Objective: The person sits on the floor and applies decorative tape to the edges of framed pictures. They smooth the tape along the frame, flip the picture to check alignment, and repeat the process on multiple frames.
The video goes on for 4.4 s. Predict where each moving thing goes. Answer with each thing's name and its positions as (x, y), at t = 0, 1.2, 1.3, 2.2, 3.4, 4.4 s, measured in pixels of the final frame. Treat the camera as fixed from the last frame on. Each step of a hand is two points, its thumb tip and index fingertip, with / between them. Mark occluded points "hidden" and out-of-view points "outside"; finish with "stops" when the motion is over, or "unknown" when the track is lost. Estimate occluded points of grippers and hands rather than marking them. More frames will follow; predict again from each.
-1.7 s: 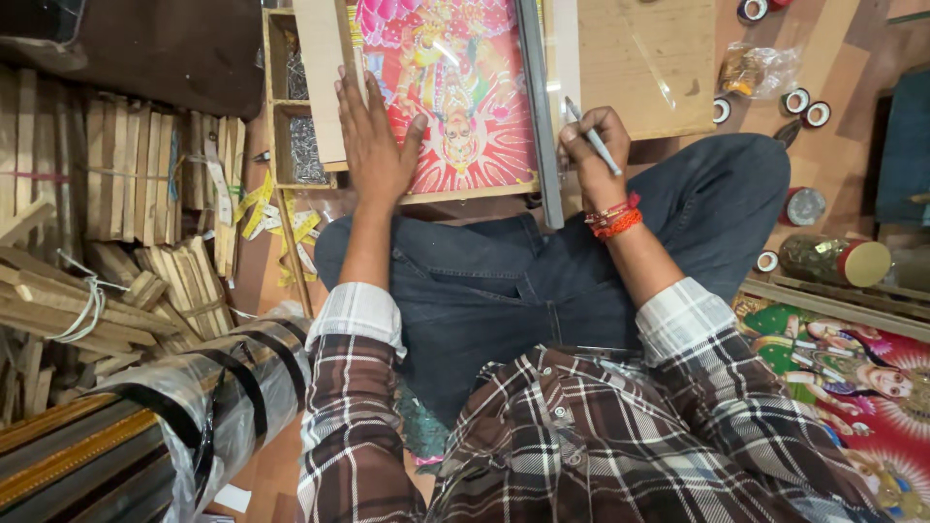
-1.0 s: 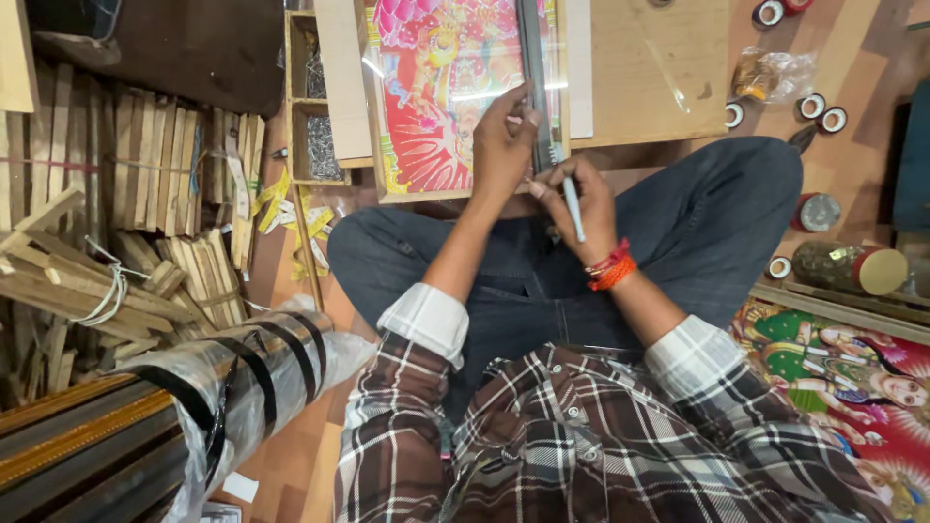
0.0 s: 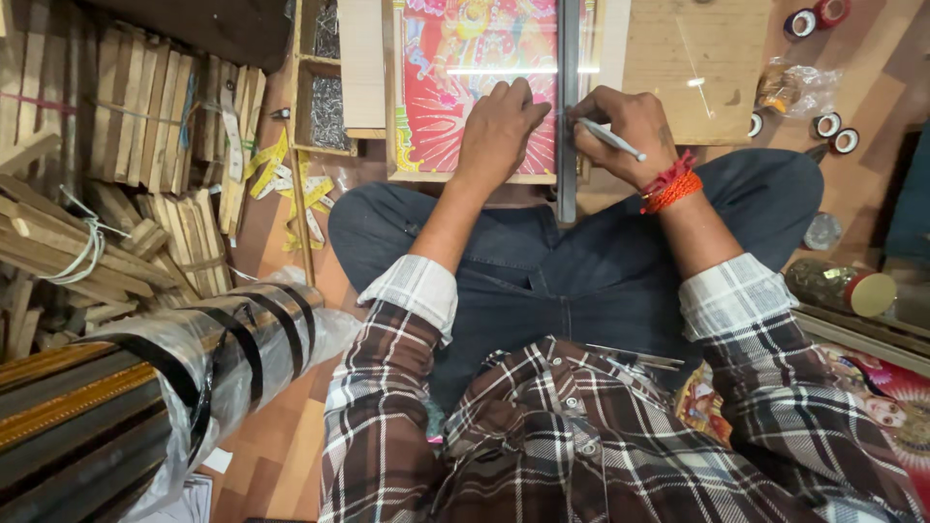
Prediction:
wood-framed pink goddess picture: (491, 61) (491, 61) (491, 61) (491, 61) (512, 44) (500, 63)
clear glass pane: (497, 61) (497, 61) (497, 61) (497, 61) (516, 46) (500, 63)
long dark straightedge: (568, 99) (566, 84) (566, 84) (569, 44) (841, 113) (803, 59)
silver glass cutter: (607, 138) (648, 134) (660, 130) (578, 214) (836, 282) (696, 68)
left hand: (538, 118)/(546, 108) (472, 158)/(480, 146) (480, 166)/(491, 154) unknown
right hand: (577, 128)/(580, 116) (643, 109)/(639, 101) (639, 101)/(639, 92) (557, 201)/(578, 174) (824, 245)/(850, 248) (632, 153)/(652, 99)

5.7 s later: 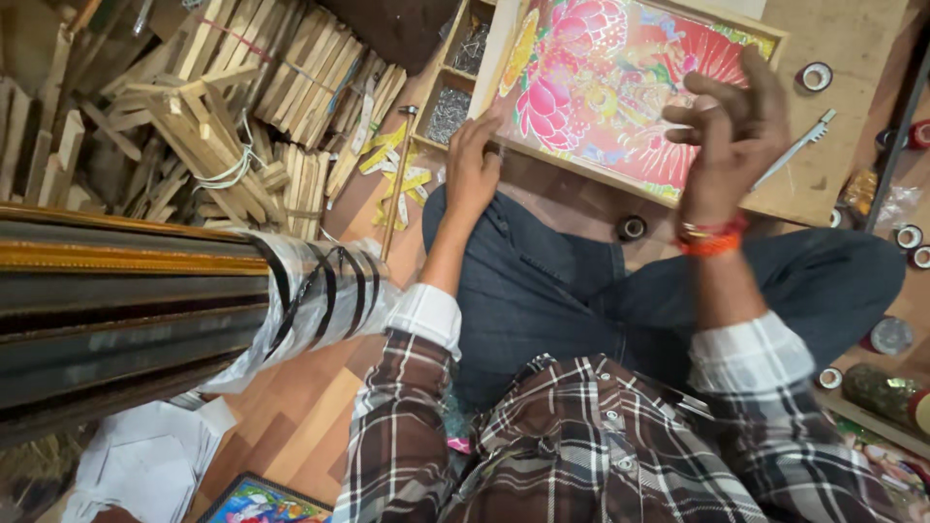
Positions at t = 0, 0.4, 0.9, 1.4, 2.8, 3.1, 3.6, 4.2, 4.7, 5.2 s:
clear glass pane: (610, 94) (486, 107) (408, 167) (414, 166) (411, 187) (423, 165) (438, 189) (503, 152) (691, 95) (672, 72)
left hand: (491, 152)/(495, 115) (439, 123)/(413, 56) (347, 175)/(319, 116) (342, 171)/(311, 113) (321, 160)/(287, 111) (316, 157)/(306, 106) (350, 164)/(294, 117) (418, 105)/(357, 33) (564, 188)/(550, 138) (498, 121)/(495, 84)
right hand: (703, 99)/(744, 51) (541, 204)/(528, 165) (319, 127)/(317, 23) (317, 136)/(297, 34) (484, 115)/(497, 71) (409, 343)/(389, 221) (543, 196)/(531, 140) (462, 348)/(446, 188) (853, 70)/outside (770, 151)/(812, 105)

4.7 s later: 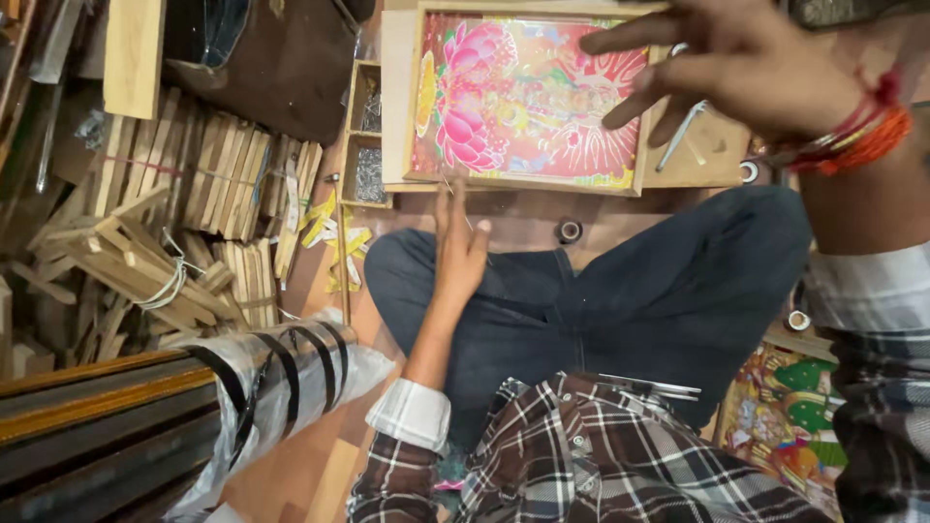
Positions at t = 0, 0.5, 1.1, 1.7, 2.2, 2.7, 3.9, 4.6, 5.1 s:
wood-framed pink goddess picture: (532, 99) (532, 99) (506, 98) (485, 105) (486, 104) (483, 111) (488, 145) stops
clear glass pane: (545, 116) (546, 86) (505, 96) (484, 103) (485, 102) (482, 110) (488, 145) stops
black polka-dot tape roll: (570, 231) (570, 231) (570, 231) (570, 231) (570, 231) (570, 231) (565, 272) (555, 263) (613, 250)
left hand: (484, 217)/(456, 175) (410, 169)/(398, 137) (390, 165)/(378, 130) (383, 194)/(370, 163) (383, 188)/(369, 165) (372, 154)/(366, 134) (572, 284)/(565, 256) (540, 248)/(534, 246) (345, 157)/(341, 164)
right hand: (651, 72)/outside (660, 133)/(682, 84) (612, 167)/(623, 125) (582, 221)/(577, 181) (583, 216)/(578, 180) (588, 215)/(580, 184) (595, 279)/(590, 253) (555, 276)/(561, 240) (612, 264)/(611, 238)

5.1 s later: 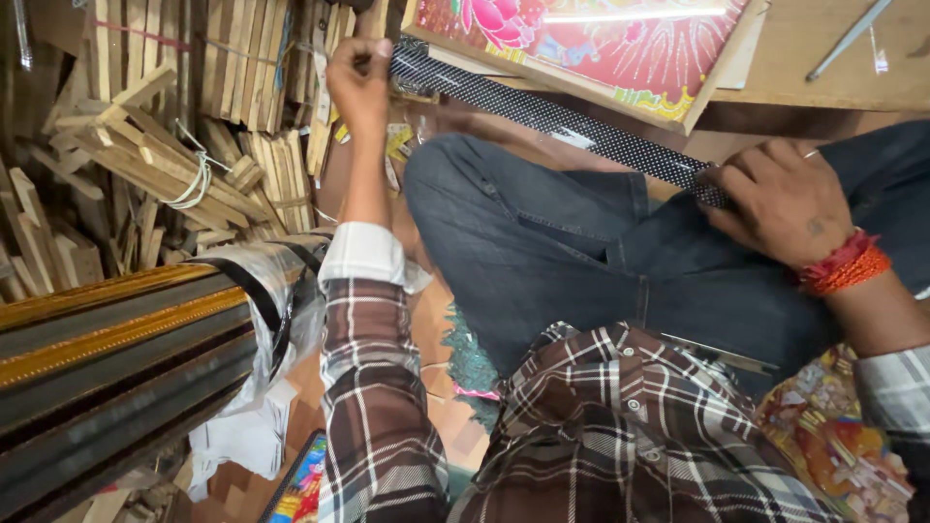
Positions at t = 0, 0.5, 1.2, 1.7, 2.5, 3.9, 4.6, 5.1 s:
wood-framed pink goddess picture: (581, 36) (581, 36) (581, 36) (581, 36) (581, 36) (571, 33) (584, 18) (595, 17)
clear glass pane: (581, 36) (581, 36) (581, 36) (581, 36) (581, 36) (571, 33) (584, 18) (595, 17)
black polka-dot tape roll: (712, 186) (713, 163) (716, 156) (721, 152) (715, 152) (705, 157) (712, 158) (721, 140)
left hand: (384, 34)/(379, 44) (400, 16)/(397, 28) (402, 21)/(392, 32) (403, 22)/(393, 36) (616, 174)/(590, 84) (409, 50)/(404, 9) (443, 108)/(423, 68) (461, 107)/(439, 66)
right hand: (709, 208)/(717, 175) (708, 187)/(710, 145) (713, 179)/(688, 139) (716, 167)/(690, 129) (715, 178)/(688, 135) (715, 179)/(698, 133) (712, 145)/(711, 116) (720, 134)/(717, 111)

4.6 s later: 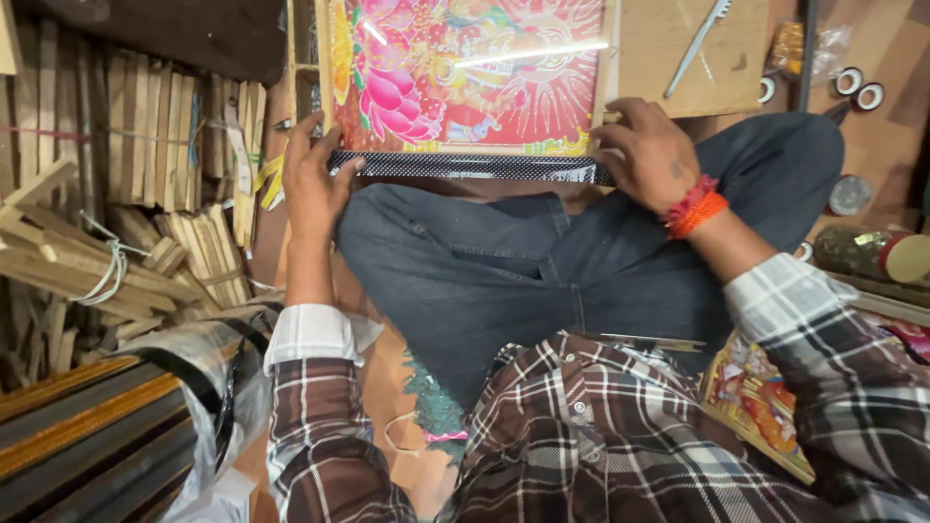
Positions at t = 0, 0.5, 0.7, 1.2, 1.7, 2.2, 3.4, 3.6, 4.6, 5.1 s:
wood-framed pink goddess picture: (468, 70) (480, 69) (481, 76) (486, 92) (484, 91) (510, 75) (489, 85) (487, 84) (513, 39) (586, 9)
clear glass pane: (468, 70) (480, 69) (481, 76) (486, 92) (484, 91) (510, 75) (489, 85) (487, 84) (513, 39) (586, 9)
black polka-dot tape roll: (606, 171) (610, 155) (614, 151) (607, 153) hidden hidden hidden hidden (669, 135) (583, 119)
left hand: (362, 162)/(337, 129) (379, 158)/(352, 125) (385, 156)/(358, 122) (385, 155)/(356, 121) (384, 152)/(359, 121) (359, 147)/(354, 117) (356, 137)/(357, 122) (350, 137)/(360, 123) (381, 147)/(363, 107) (485, 212)/(456, 184)
right hand: (602, 160)/(595, 137) (607, 151)/(600, 132) (610, 146)/(602, 126) (604, 152)/(594, 120) (508, 153)/(500, 122) (449, 151)/(427, 119) (565, 142)/(540, 96) (593, 160)/(567, 118) (550, 120)/(553, 110) (655, 30)/(677, 2)

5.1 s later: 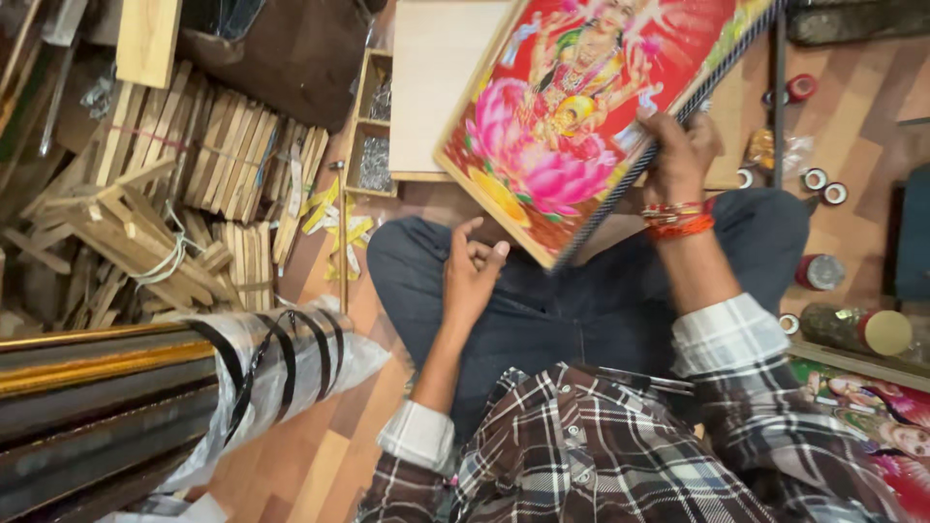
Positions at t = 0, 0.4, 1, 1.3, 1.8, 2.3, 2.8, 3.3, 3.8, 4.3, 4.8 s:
wood-framed pink goddess picture: (596, 94) (566, 109) (505, 214) (493, 217) (519, 197) (544, 187) (576, 175) (504, 179) (512, 177) (477, 166) (455, 168)
clear glass pane: (596, 94) (566, 109) (505, 214) (493, 217) (519, 197) (544, 187) (576, 175) (504, 179) (512, 177) (477, 166) (455, 168)
black polka-dot tape roll: (590, 175) (528, 153) (392, 104) (357, 120) (412, 158) (419, 160) (378, 183) (307, 174) (253, 181) (224, 172) (212, 175)
left hand: (502, 245)/(479, 220) (420, 165)/(406, 155) (373, 151)/(355, 156) (348, 154)/(361, 178) (470, 193)/(381, 134) (492, 180)/(410, 132) (457, 183)/(381, 154) (394, 184)/(286, 151) (338, 190)/(244, 168) (280, 183)/(247, 160) (258, 189)/(223, 156)
right hand: (648, 112)/(664, 95) (648, 105)/(674, 92) (586, 206)/(589, 185) (580, 200)/(585, 179) (591, 190)/(585, 170) (497, 190)/(498, 132) (457, 174)/(436, 140) (630, 164)/(612, 132) (710, 140)/(735, 115) (723, 121)/(746, 43) (665, 134)/(731, 95)

